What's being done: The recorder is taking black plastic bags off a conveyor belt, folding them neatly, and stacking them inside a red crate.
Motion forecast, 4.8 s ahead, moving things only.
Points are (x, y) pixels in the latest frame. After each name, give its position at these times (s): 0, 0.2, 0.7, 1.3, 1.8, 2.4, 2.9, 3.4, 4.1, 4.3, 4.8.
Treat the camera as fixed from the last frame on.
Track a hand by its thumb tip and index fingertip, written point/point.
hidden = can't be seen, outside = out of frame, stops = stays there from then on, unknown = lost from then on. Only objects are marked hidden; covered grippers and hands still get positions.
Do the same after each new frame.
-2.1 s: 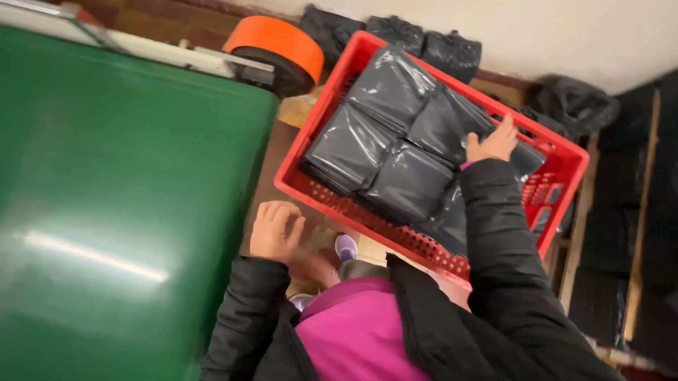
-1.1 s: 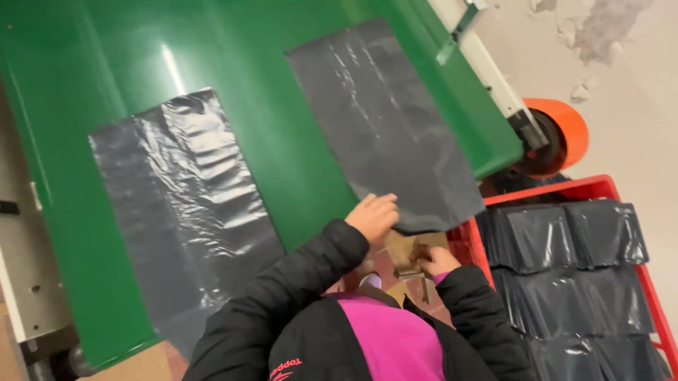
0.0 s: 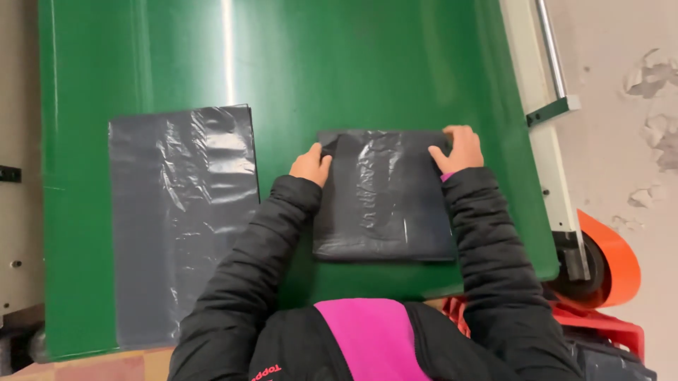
black plastic bag: (383, 196) (381, 198) (383, 195) (388, 241) (401, 261) (406, 255) (393, 309) stops
black plastic bag: (185, 222) (185, 222) (185, 222) (185, 222) (185, 222) (185, 222) (218, 251) (241, 292) (201, 234) (196, 230) (194, 246)
left hand: (331, 155)/(320, 149) (333, 159)/(322, 158) (363, 190)/(353, 177) (333, 233)/(325, 216) (379, 312)/(373, 301) (393, 244)/(374, 238) (175, 374)/outside outside (67, 269)/(66, 254) (89, 248)/(75, 230) (112, 264)/(94, 249)
right hand: (432, 149)/(446, 134) (413, 147)/(415, 126) (409, 149)/(413, 141) (421, 272)/(418, 270) (370, 312)/(365, 298) (423, 269)/(421, 272) outside/(319, 377) outside (212, 221)/(208, 214) (200, 213)/(204, 205) (201, 203)/(201, 187)

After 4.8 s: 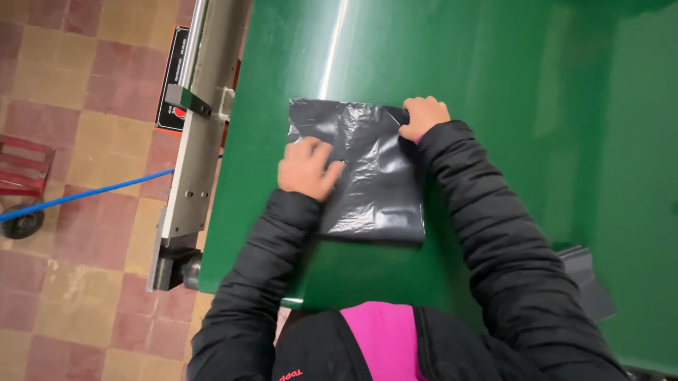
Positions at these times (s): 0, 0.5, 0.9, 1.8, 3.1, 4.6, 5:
black plastic bag: (586, 283) (586, 283) (586, 283) (586, 283) (676, 331) hidden hidden
black plastic bag: (360, 171) (353, 205) (367, 217) (451, 203) outside outside outside
left hand: (340, 165)/(330, 147) (259, 169)/(303, 169) (317, 244)/(315, 234) (444, 192)/(429, 182) outside outside (537, 341)/(552, 312)
right hand: (405, 126)/(408, 110) (398, 240)/(396, 235) (401, 258)/(394, 243) (465, 217)/(456, 208) outside outside outside

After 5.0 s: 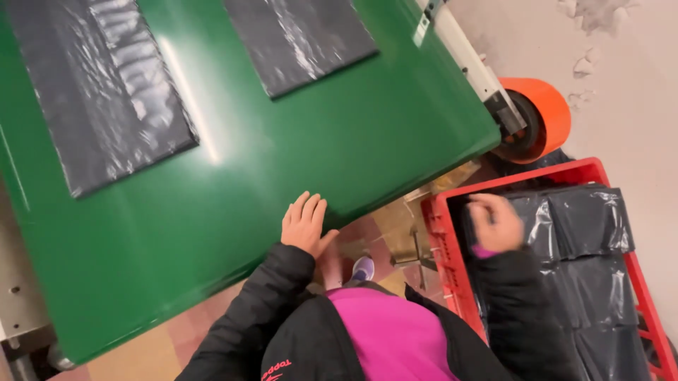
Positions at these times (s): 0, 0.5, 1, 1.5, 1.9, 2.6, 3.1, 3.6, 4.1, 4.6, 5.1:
black plastic bag: (300, 37) (321, 111) (297, 128) (308, 109) (297, 101) (307, 109) (329, 125) (327, 133) (310, 171) stops
black plastic bag: (104, 85) (104, 85) (104, 85) (104, 85) (104, 85) (104, 85) (104, 85) (104, 85) (99, 175) (129, 204) (105, 180)
left hand: (335, 231)/(322, 199) (345, 209)/(345, 201) (268, 156)/(277, 150) (243, 84)/(237, 88) (260, 93)/(255, 85) (274, 150)/(258, 125) (320, 157)/(314, 162) (303, 129)/(290, 128) (185, 231)/(179, 233) (152, 304)/(163, 303) outside/(25, 206)
right hand: (472, 208)/(475, 197) (382, 217)/(378, 207) (419, 156)/(428, 158) (348, 58)/(359, 48) (331, 56)/(331, 47) (370, 139)/(364, 130) (324, 181)/(313, 171) (344, 159)/(359, 149) (242, 245)/(209, 242) (238, 262)/(209, 251) (202, 175)/(203, 173)

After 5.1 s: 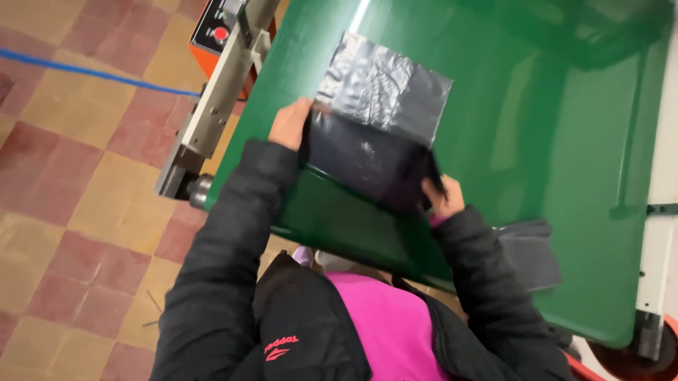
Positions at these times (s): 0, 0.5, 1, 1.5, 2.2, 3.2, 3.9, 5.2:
black plastic bag: (528, 257) (528, 257) (528, 257) (528, 257) (528, 257) (528, 257) (537, 287) hidden
black plastic bag: (376, 132) (370, 123) (372, 104) (366, 129) (384, 158) (538, 274) (560, 292) outside
left hand: (310, 105)/(326, 110) (330, 86)/(330, 73) (357, 89)/(355, 66) (298, 68)/(328, 90) (344, 190)/(344, 186) (519, 246)/(518, 234) (552, 274)/(544, 250) outside
right hand: (425, 181)/(424, 179) (427, 108)/(447, 96) (420, 89)/(432, 78) (401, 166)/(396, 155) (346, 202)/(338, 183) (528, 280)/(558, 286) (559, 307)/(599, 316) outside

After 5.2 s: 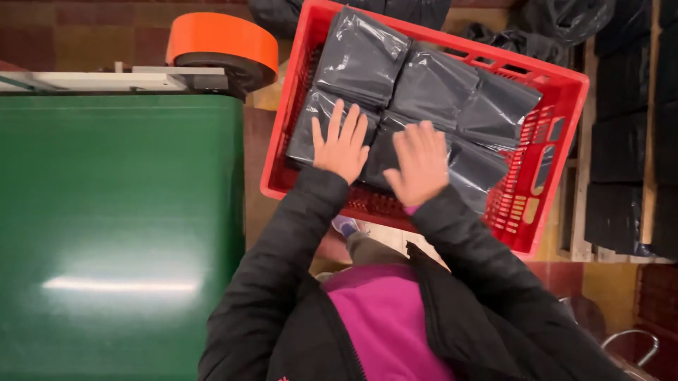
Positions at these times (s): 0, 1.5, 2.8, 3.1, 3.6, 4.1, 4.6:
black plastic bag: hidden outside (16, 294) (0, 308) outside (26, 290) (82, 261)
left hand: (365, 149)/(362, 117) (195, 326)/(139, 314) outside outside outside/(25, 311) (89, 325)/(74, 329) (24, 291)/(67, 287)
right hand: (386, 176)/(399, 134) (233, 245)/(223, 236) outside outside (0, 273)/outside (71, 297)/(41, 301) (139, 254)/(134, 253)

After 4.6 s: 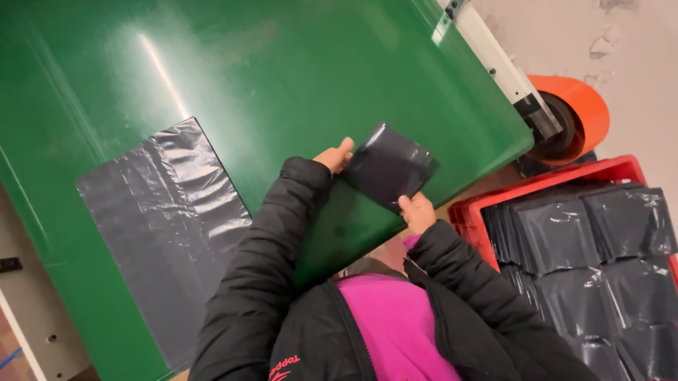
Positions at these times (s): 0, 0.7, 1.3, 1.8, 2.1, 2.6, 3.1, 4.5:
black plastic bag: (389, 167) (366, 216) stops
black plastic bag: (166, 233) (166, 233) (211, 277) (171, 242) (184, 220) (180, 234) (173, 261) (243, 240)
left hand: (355, 144)/(361, 168) (259, 254)/(248, 252) outside (73, 300)/(94, 292) (104, 245)/(99, 242) (109, 255)/(72, 247) (80, 281)/(121, 261) (198, 242)/(187, 242)
right hand: (400, 200)/(395, 193) (364, 269)/(363, 268) (304, 361)/(302, 348) (216, 212)/(203, 215) (194, 180)/(195, 175) (191, 181)/(187, 168) (191, 268)/(178, 266) (259, 257)/(266, 243)

